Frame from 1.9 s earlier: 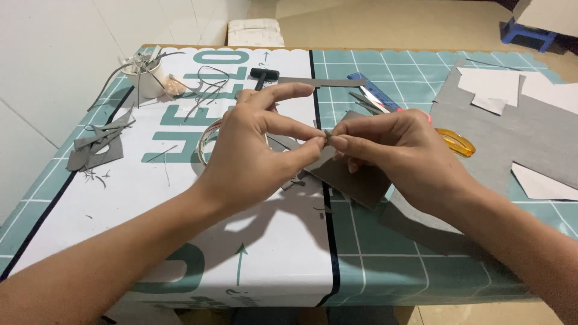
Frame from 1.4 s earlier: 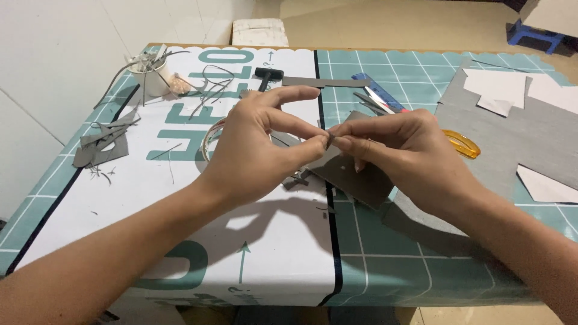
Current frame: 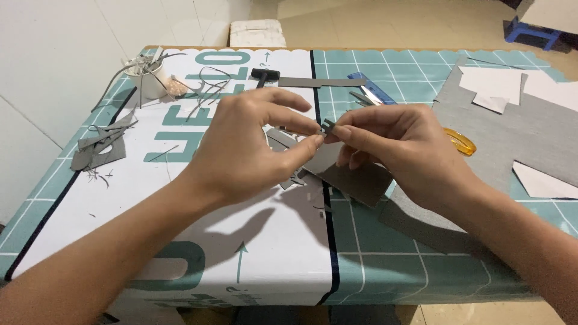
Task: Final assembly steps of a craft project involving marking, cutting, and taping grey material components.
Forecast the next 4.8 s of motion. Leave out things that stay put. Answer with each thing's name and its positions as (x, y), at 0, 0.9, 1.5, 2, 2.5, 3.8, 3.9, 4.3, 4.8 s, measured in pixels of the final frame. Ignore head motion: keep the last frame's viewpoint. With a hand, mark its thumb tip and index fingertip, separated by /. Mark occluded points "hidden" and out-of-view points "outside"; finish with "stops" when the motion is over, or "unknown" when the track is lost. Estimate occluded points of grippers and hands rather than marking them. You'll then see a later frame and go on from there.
small grey cut-out letter E: (327, 127) (327, 135) (327, 129) (327, 134) (326, 136) (334, 126) (334, 126) (338, 122) (330, 119)
left hand: (319, 139)/(323, 132) (322, 138)/(320, 140) (317, 138)/(323, 136) (315, 138)/(331, 143) (313, 139)/(328, 147) (321, 139)/(329, 123) (321, 138)/(330, 122) (321, 149)/(331, 122) (323, 129)/(320, 125)
right hand: (338, 130)/(327, 137) (332, 140)/(321, 149) (334, 131)/(321, 146) (335, 135)/(324, 147) (332, 137)/(322, 154) (341, 128)/(326, 139) (341, 128)/(325, 137) (345, 126)/(331, 132) (342, 125)/(336, 125)

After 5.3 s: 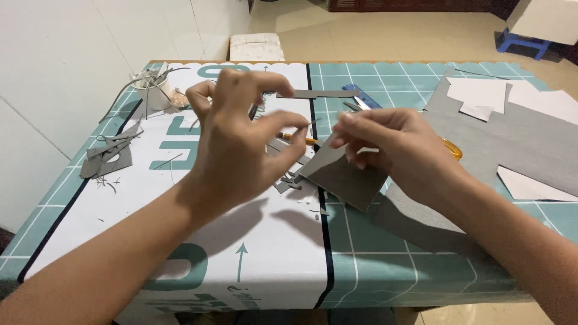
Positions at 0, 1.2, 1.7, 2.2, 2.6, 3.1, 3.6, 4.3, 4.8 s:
small grey cut-out letter E: (340, 118) (368, 104) (363, 142) (358, 179) (358, 179) (357, 182) (356, 183) (353, 180) (352, 178)
folded grey panel with raised letters: (345, 172) (361, 163) (350, 182) (350, 188) (349, 188) (349, 189) (348, 189) (344, 188) (342, 186)
left hand: (306, 124)/(301, 128) (346, 166)/(323, 130) (340, 155)/(347, 160) (339, 158)/(344, 159) (339, 157)/(343, 157) (337, 158)/(346, 159) (337, 158)/(346, 159) (337, 158)/(340, 157) (336, 159)/(337, 158)
right hand: (342, 118)/(332, 137) (377, 81)/(362, 106) (382, 153)/(379, 162) (360, 172)/(369, 189) (367, 176)/(362, 183) (366, 181)/(365, 187) (364, 183)/(363, 189) (361, 185)/(356, 184) (361, 181)/(352, 175)

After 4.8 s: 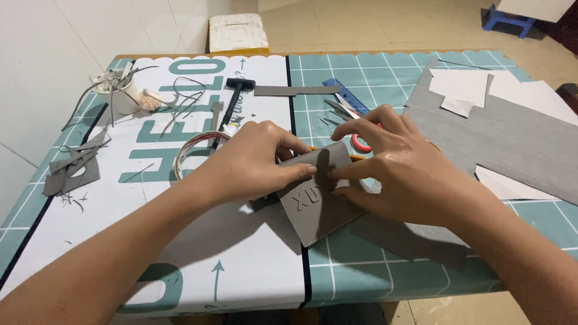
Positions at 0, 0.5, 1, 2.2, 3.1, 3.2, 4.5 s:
small grey cut-out letter E: (331, 185) (333, 189) (337, 185) (333, 164) (332, 147) (334, 148) (329, 161)
folded grey panel with raised letters: (321, 194) (324, 196) (320, 191) (328, 190) (328, 190) (328, 190) (313, 159)
left hand: (313, 168)/(317, 164) (315, 170)/(320, 166) (309, 166)/(314, 162) (328, 167)/(334, 175) (325, 144)/(329, 143) (326, 145)/(333, 145) (319, 135)/(317, 130)
right hand: (340, 189)/(332, 182) (340, 195)/(337, 189) (345, 185)/(341, 188) (348, 145)/(334, 174) (342, 153)/(331, 156) (342, 150)/(335, 160) (335, 158)/(332, 167)

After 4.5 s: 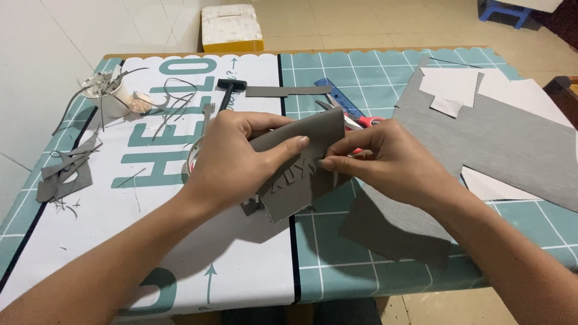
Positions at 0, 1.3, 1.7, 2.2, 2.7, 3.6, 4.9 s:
small grey cut-out letter E: (317, 163) (314, 162) (314, 163) (312, 162) (312, 162) (311, 161) (317, 150)
folded grey panel with raised letters: (300, 163) (301, 162) (300, 164) (299, 163) (299, 165) (298, 165) (293, 151)
left hand: (305, 140)/(304, 134) (306, 141)/(304, 130) (303, 141)/(305, 135) (303, 140)/(303, 132) (304, 143)/(306, 135) (305, 142)/(306, 132) (296, 126)/(298, 119)
right hand: (322, 161)/(320, 169) (319, 159)/(317, 166) (318, 161)/(318, 170) (318, 160)/(316, 169) (319, 161)/(317, 168) (317, 160)/(319, 166) (319, 147)/(320, 158)

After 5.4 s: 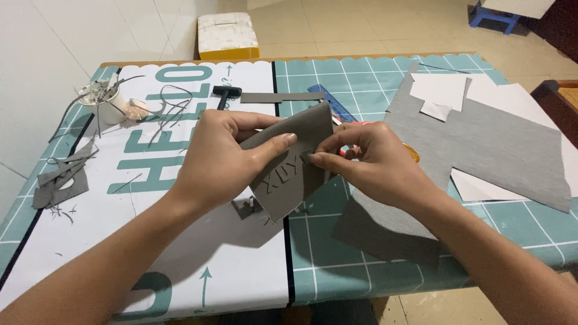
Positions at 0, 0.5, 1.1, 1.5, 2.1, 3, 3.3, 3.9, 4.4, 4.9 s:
small grey cut-out letter E: (306, 158) (307, 161) (305, 159) (303, 158) (303, 159) (302, 159) (314, 149) (320, 145) (320, 143) (311, 150)
folded grey panel with raised letters: (289, 161) (291, 163) (290, 161) (292, 152) (283, 156) (292, 161) (306, 149) (307, 145) (306, 141) (300, 156)
left hand: (292, 137)/(296, 132) (293, 140)/(297, 134) (296, 141)/(297, 130) (296, 155)/(298, 128) (287, 154)/(283, 156) (292, 143)/(293, 148) (292, 132)/(293, 126) (286, 133)/(287, 126) (285, 132)/(283, 124) (265, 107)/(266, 96)
right hand: (313, 156)/(315, 165) (312, 159)/(314, 166) (312, 158)/(310, 161) (311, 158)/(305, 156) (308, 149)/(304, 154) (309, 154)/(303, 159) (307, 143)/(307, 143) (315, 134)/(313, 147) (318, 149)/(319, 152) (331, 131)/(340, 97)

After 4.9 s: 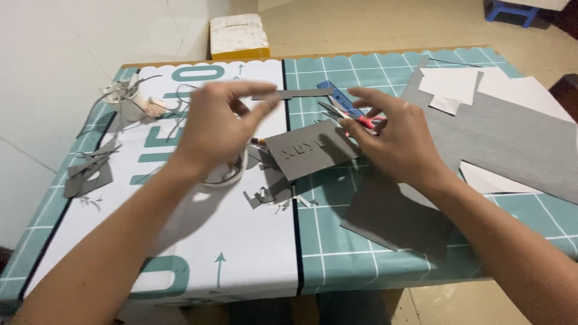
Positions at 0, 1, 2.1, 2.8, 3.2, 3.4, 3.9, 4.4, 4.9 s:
small grey cut-out letter n: (254, 198) (256, 201) (240, 217) stops
left hand: (276, 102)/(277, 91) (259, 197)/(257, 193) (241, 175)/(244, 182) (226, 157)/(228, 155) (219, 143)/(223, 147) (221, 143)/(225, 143) (221, 145)/(223, 143) (234, 176)/(209, 160) (210, 191)/(196, 197)
right hand: (339, 124)/(349, 91) (313, 172)/(298, 143) (344, 126)/(338, 118) (323, 170)/(310, 149) (317, 176)/(309, 168) (310, 179)/(311, 177) (307, 191)/(314, 193) (310, 183)/(300, 161) (347, 123)/(345, 124)

